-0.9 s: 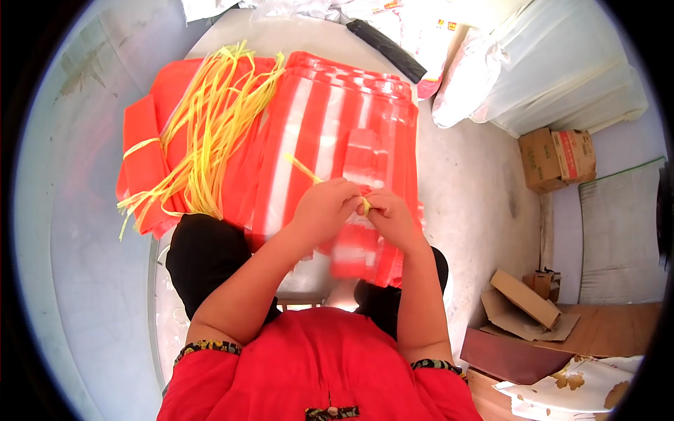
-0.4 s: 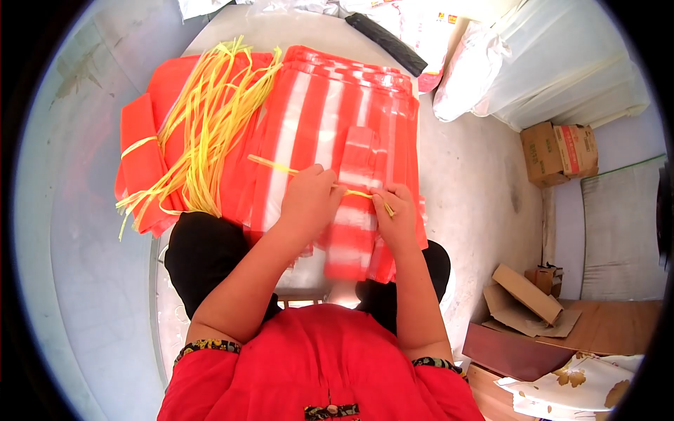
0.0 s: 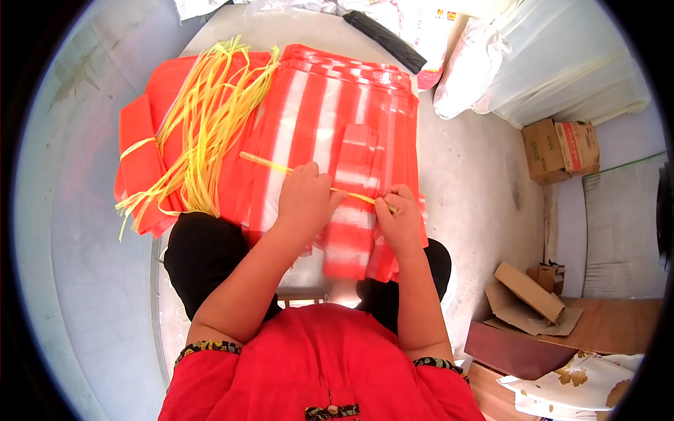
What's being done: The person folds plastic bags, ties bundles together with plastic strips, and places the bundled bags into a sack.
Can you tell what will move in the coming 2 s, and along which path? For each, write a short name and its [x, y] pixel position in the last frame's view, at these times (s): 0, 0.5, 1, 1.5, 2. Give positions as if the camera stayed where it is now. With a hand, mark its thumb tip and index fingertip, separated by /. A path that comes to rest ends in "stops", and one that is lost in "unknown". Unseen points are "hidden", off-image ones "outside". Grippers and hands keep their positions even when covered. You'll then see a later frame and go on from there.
yellow plastic tying strip: [349, 194] [346, 188] [371, 202] [371, 185] [362, 180]
left hand: [341, 194]/[321, 190] [342, 189]/[328, 188] [348, 190]/[357, 175] [352, 196]/[350, 195] [352, 199]/[347, 195]
right hand: [379, 202]/[381, 205] [356, 190]/[359, 200] [353, 195]/[353, 195] [359, 198]/[358, 194] [363, 194]/[358, 180]

